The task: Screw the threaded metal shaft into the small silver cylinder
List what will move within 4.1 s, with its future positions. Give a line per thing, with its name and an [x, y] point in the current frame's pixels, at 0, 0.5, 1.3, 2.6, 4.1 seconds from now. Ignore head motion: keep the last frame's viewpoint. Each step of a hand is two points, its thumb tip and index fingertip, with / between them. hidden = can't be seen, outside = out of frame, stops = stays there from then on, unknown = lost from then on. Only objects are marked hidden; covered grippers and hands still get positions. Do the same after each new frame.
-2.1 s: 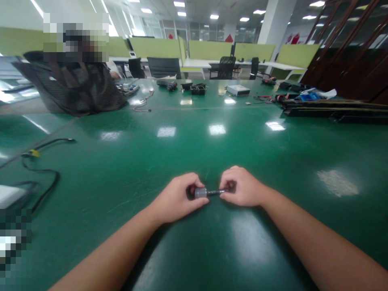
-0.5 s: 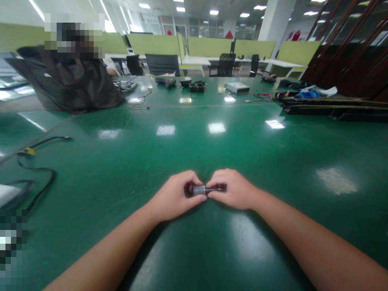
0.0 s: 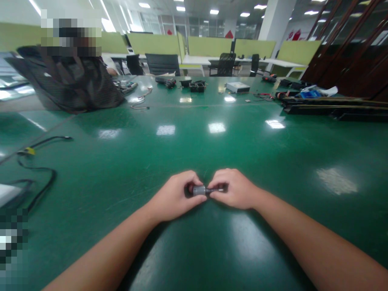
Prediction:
right hand: [211, 195]/[208, 194] [214, 195]/[210, 194] [212, 196]/[212, 194] [217, 194]/[217, 192] [211, 195]/[207, 192]

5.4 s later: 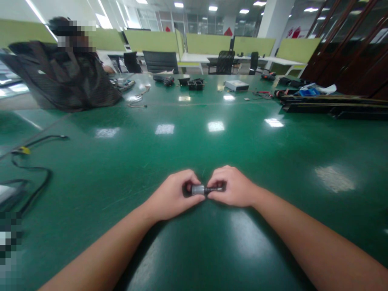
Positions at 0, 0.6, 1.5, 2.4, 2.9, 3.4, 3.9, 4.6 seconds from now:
right hand: [211, 195]/[209, 192] [212, 194]/[210, 192] [218, 193]/[219, 191] [211, 195]/[208, 192] [208, 195]/[206, 191] [209, 194]/[207, 193] [213, 195]/[209, 193] [214, 195]/[212, 193]

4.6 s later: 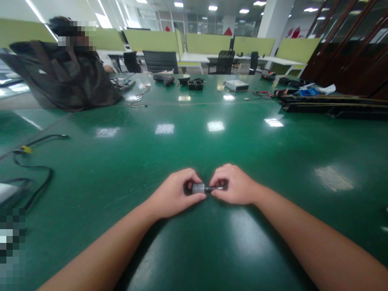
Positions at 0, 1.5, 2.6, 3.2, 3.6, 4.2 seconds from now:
right hand: [214, 193]/[212, 191] [213, 193]/[210, 189] [210, 193]/[207, 191] [213, 193]/[210, 192] [215, 192]/[212, 191] [221, 189]/[221, 187]

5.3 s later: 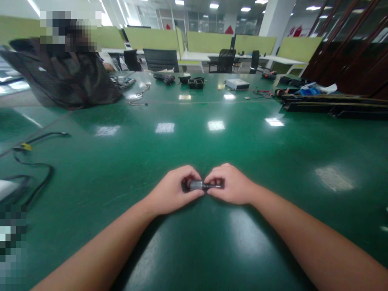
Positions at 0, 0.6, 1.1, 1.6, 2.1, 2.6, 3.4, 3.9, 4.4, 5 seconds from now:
right hand: [210, 192]/[205, 187] [207, 191]/[205, 188] [206, 191]/[204, 188] [207, 190]/[206, 189] [210, 190]/[209, 189] [221, 188]/[220, 188] [209, 191]/[205, 188] [208, 191]/[205, 189] [210, 190]/[208, 189] [212, 190]/[211, 189]

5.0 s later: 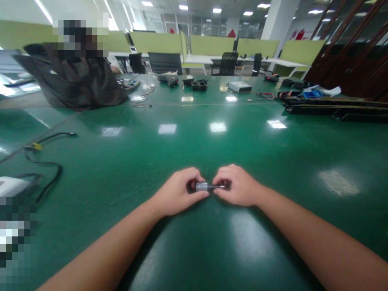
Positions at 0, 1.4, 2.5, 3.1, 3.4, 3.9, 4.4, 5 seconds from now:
right hand: [216, 191]/[215, 190] [213, 193]/[210, 189] [214, 192]/[213, 191] [213, 193]/[214, 191] [216, 192]/[216, 191] [228, 192]/[229, 190] [223, 191]/[224, 189] [214, 194]/[212, 192]

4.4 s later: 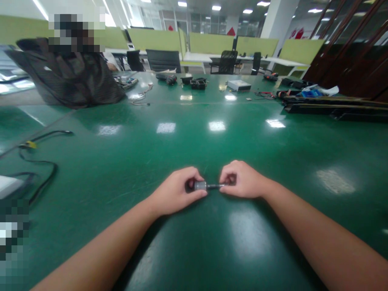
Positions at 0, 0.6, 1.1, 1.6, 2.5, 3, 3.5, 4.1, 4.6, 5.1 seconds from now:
right hand: [221, 190]/[222, 188] [213, 193]/[210, 191] [212, 193]/[210, 191] [215, 192]/[212, 191] [222, 191]/[222, 190] [226, 189]/[224, 188] [224, 189]/[223, 188] [211, 192]/[209, 190] [212, 192]/[211, 190] [214, 192]/[212, 190]

